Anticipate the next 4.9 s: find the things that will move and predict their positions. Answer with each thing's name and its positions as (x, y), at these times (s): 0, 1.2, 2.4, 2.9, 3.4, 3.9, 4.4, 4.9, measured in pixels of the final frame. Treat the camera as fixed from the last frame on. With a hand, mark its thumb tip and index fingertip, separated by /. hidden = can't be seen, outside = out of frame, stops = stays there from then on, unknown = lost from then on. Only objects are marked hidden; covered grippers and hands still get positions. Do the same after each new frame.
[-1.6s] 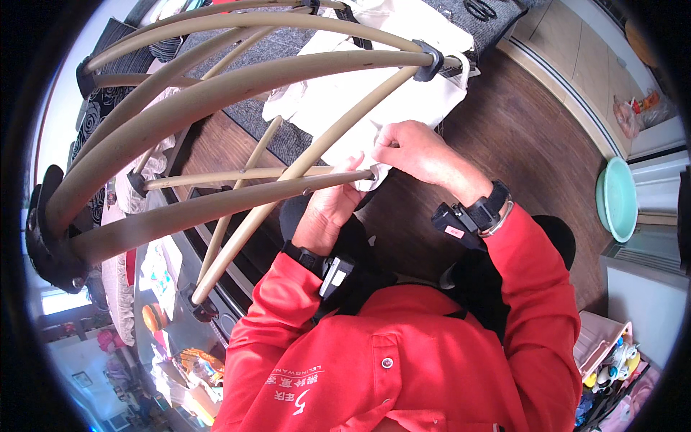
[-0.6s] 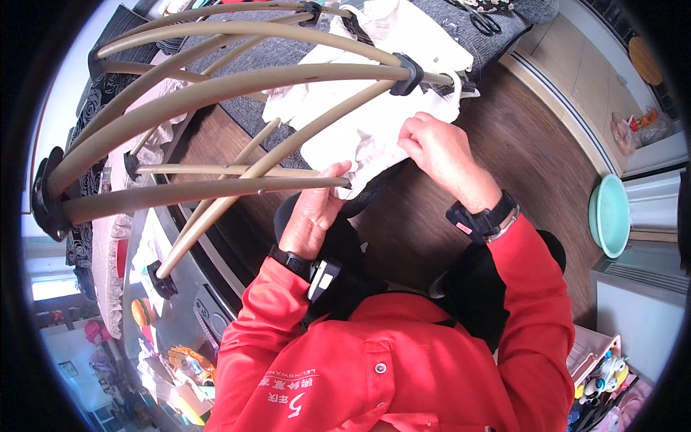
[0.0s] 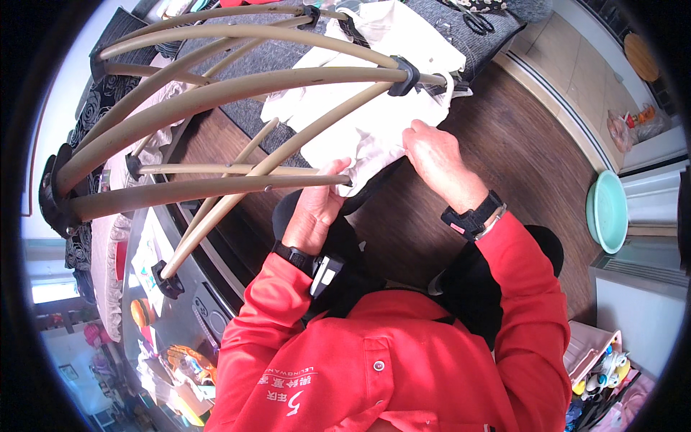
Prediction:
folding chair with tan tube frame and white fabric seat: (340, 99) (340, 116) (343, 115) (345, 113) (344, 113) (342, 114) (340, 113) (350, 80)
sewing needle with white thread: hidden (409, 158) (420, 151) (507, 151) (549, 149) (573, 122) (584, 137) (572, 129)
left hand: (343, 160)/(348, 157) (332, 155)/(328, 157) (370, 139)/(372, 134) (358, 132)/(355, 129) (368, 132)/(361, 131) (363, 134)/(359, 131) (358, 133)/(357, 128) (356, 135)/(364, 135)
right hand: (413, 146)/(415, 143) (409, 155)/(414, 142) (429, 148)/(424, 161) (514, 153)/(511, 160) (554, 150)/(550, 153) (584, 119)/(579, 122) (586, 141)/(587, 141) (580, 134)/(573, 131)

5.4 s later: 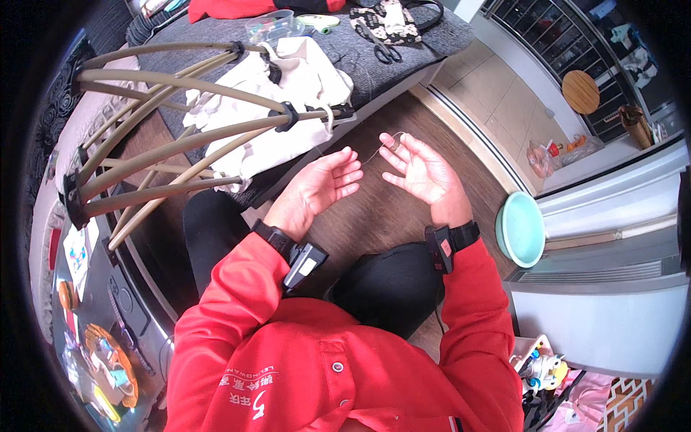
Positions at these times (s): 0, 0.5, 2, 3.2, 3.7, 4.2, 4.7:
sewing needle with white thread: (393, 136) (351, 152) (348, 162) (347, 167) (348, 169) (348, 177) (326, 160)
left hand: (345, 149)/(352, 157) (339, 150)/(346, 145) (337, 159)/(346, 167) (342, 164)/(342, 171) (342, 167)/(344, 173) (337, 170)/(339, 176) (318, 158)/(323, 165)
right hand: (409, 138)/(403, 138) (367, 152)/(360, 151) (346, 166)/(348, 144) (351, 163)/(351, 168) (355, 163)/(351, 169) (378, 143)/(373, 146) (337, 171)/(336, 157)

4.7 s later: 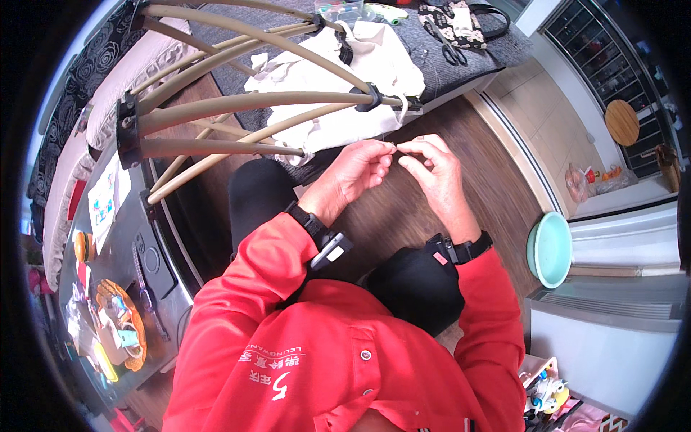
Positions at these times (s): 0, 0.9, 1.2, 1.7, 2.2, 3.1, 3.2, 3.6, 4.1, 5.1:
folding chair with tan tube frame and white fabric seat: (321, 86) (320, 89) (319, 93) (322, 96) (322, 98) (317, 99) (317, 100) (315, 101) (315, 94) (312, 102)
sewing needle with white thread: (396, 148) (385, 139) hidden hidden hidden hidden hidden hidden hidden hidden
left hand: (388, 145)/(392, 152) (325, 130)/(339, 132) (313, 124)/(321, 120) (314, 128)/(320, 122) (312, 131)/(320, 125) (317, 130)/(321, 124) (317, 131)/(322, 125) (322, 127)/(326, 126) (323, 122)/(332, 118) (337, 139)/(336, 132)
right hand: (406, 161)/(407, 147) (389, 135)/(388, 144) (345, 116)/(353, 115) (337, 118)/(349, 114) (338, 118)/(346, 116) (337, 120)/(335, 116) (334, 119)/(335, 115) (325, 123)/(328, 121) (335, 122)/(327, 110) (336, 131)/(329, 131)

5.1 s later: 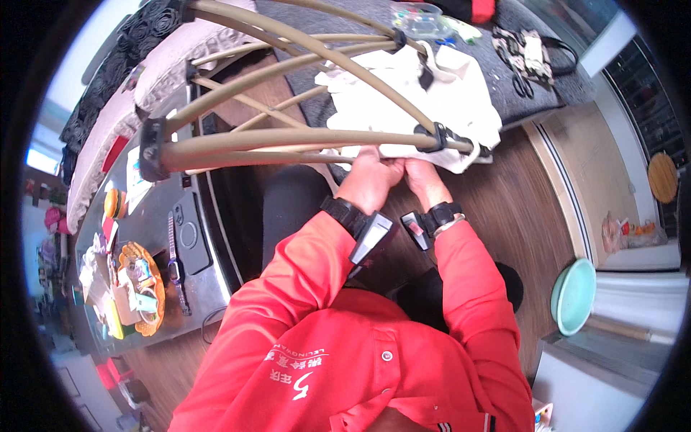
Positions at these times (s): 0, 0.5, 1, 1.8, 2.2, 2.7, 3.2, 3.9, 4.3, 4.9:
sewing needle with white thread: hidden hidden hidden (419, 180) (411, 186) (409, 176) (402, 173) (476, 193) (457, 195) hidden
left hand: (402, 155)/(401, 147) (400, 152)/(393, 131) (382, 148)/(382, 133) (389, 143)/(391, 143) (401, 170)/(401, 170) (394, 168)/(398, 170) (401, 172)/(407, 175) (374, 139)/(385, 141) (376, 135)/(384, 135) (369, 136)/(380, 138)
right hand: (399, 144)/(392, 142) (419, 149)/(413, 146) (405, 151)/(401, 153) (427, 183)/(423, 183) (419, 187)/(414, 187) (430, 175)/(423, 175) (406, 176)/(404, 170) (492, 200)/(491, 201) (477, 200)/(475, 197) (395, 161)/(392, 169)

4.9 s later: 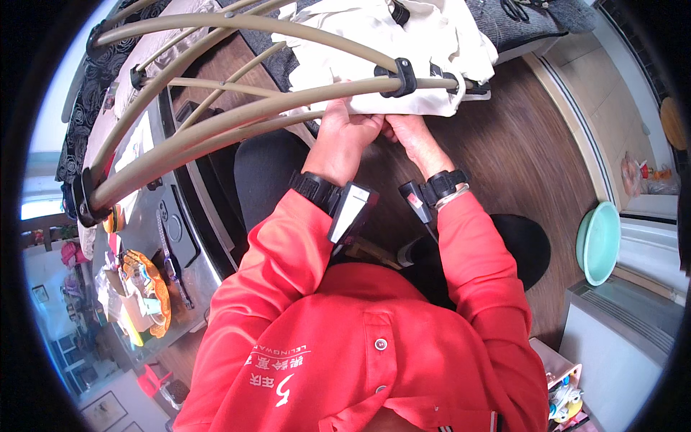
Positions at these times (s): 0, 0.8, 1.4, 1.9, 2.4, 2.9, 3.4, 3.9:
left hand: (343, 81)/(358, 80) (355, 96)/(366, 91) (351, 94)/(359, 88) (359, 92)/(360, 83) (355, 86)/(365, 84) (355, 86)/(369, 91) (349, 85)/(373, 85) (353, 95)/(373, 91)
right hand: (379, 102)/(378, 112) (405, 109)/(407, 117) (411, 118)/(421, 127) (403, 123)/(419, 127) (406, 120)/(419, 127) (416, 122)/(412, 124) (405, 133)/(408, 126) (403, 133)/(410, 132)

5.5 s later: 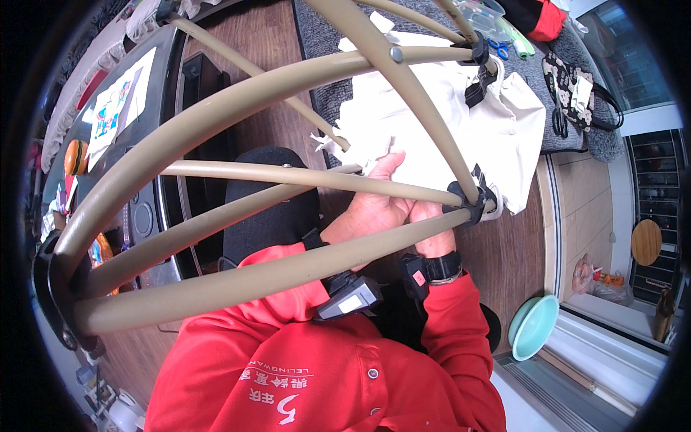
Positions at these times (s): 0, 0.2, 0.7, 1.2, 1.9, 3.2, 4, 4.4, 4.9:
right hand: (432, 196)/(432, 185) (419, 205)/(421, 201) (424, 202)/(425, 204) (417, 201)/(420, 204) (414, 189)/(414, 194) (418, 187)/(419, 199) (419, 187)/(420, 198) (417, 188)/(419, 196) (417, 190)/(416, 191)

